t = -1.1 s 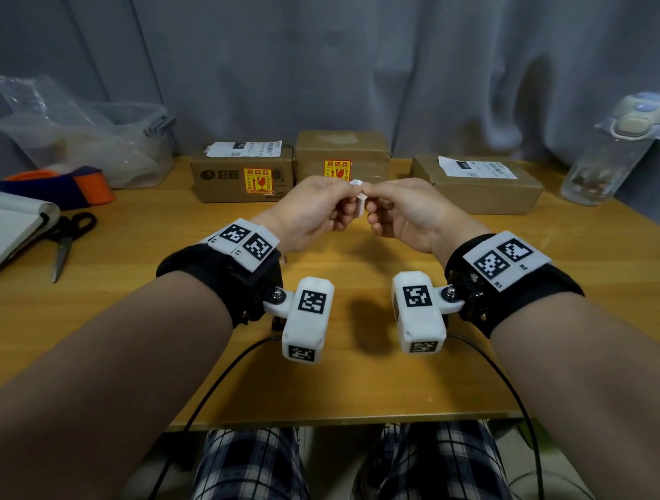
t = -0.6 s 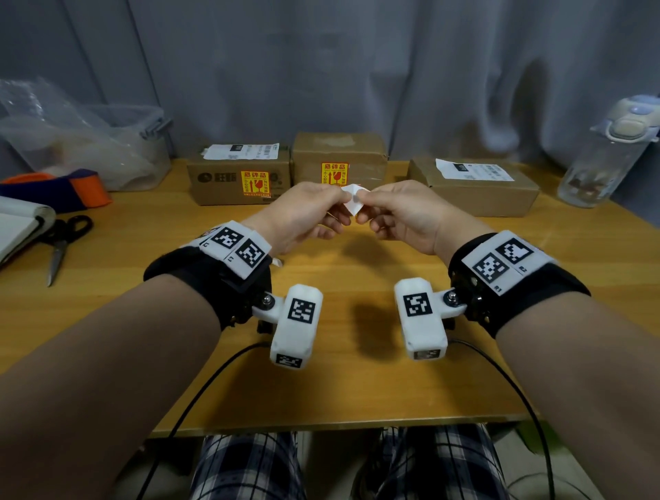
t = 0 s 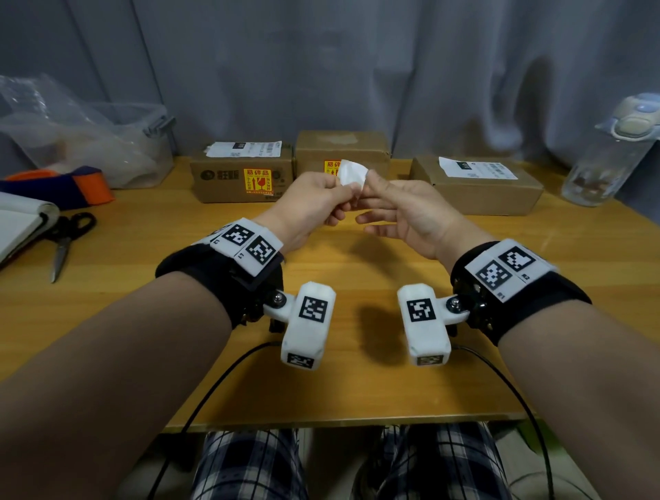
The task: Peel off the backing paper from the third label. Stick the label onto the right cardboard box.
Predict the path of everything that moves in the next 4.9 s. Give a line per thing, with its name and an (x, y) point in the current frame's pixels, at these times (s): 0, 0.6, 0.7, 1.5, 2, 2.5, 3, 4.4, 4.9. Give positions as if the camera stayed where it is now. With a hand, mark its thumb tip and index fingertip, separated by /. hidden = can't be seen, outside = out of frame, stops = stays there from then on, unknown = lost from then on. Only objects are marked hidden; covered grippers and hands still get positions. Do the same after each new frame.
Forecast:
yellow and red fragile label: (353, 175) (355, 200) (355, 201) (353, 198) (372, 192) (378, 195) (377, 204) (376, 180) (417, 177)
white backing paper: (352, 174) (355, 199) (356, 200) (352, 199) (359, 192) (356, 190) (346, 198) (327, 231) (327, 231)
left hand: (357, 185)/(354, 200) (357, 204)/(355, 216) (358, 206)/(356, 217) (345, 194)/(338, 190) (355, 199)/(360, 191) (351, 187)/(346, 191) (338, 191)/(334, 197) (365, 189)/(366, 178) (412, 174)/(399, 158)
right hand: (361, 176)/(350, 198) (356, 209)/(359, 219) (357, 210)/(361, 219) (369, 193)/(350, 191) (363, 191)/(364, 187) (375, 188)/(376, 194) (379, 200)/(380, 206) (366, 194)/(376, 169) (409, 186)/(417, 183)

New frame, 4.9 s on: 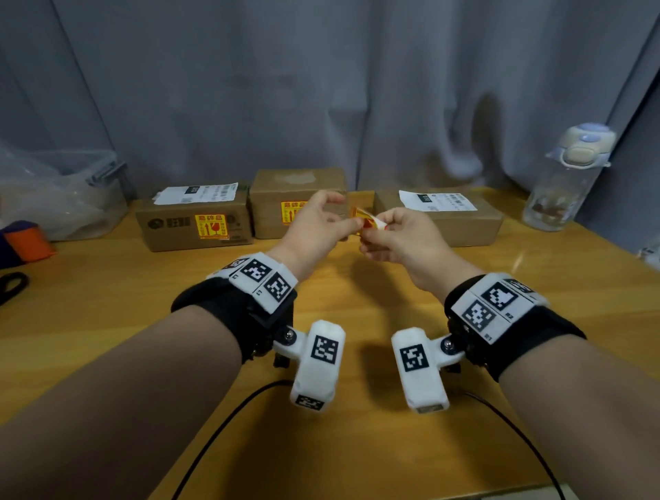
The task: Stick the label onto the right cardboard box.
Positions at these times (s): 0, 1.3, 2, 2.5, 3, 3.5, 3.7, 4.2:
yellow and red fragile label: (369, 220) (455, 211) (425, 215) (420, 218) (415, 217) stops
flat cardboard box with shipping label: (440, 216) (422, 209) (419, 216) (423, 219) (421, 219) stops
left hand: (363, 218)/(349, 201) (390, 238)/(378, 179) (384, 245)/(385, 192) (381, 246)/(398, 182) (376, 244)/(408, 192) (378, 245)/(397, 195) stops
right hand: (362, 229)/(369, 226) (450, 212)/(465, 217) (414, 202)/(426, 217) (408, 202)/(429, 218) (407, 201)/(434, 217) (416, 195)/(434, 220) (427, 196)/(455, 213) (421, 212)/(423, 188)

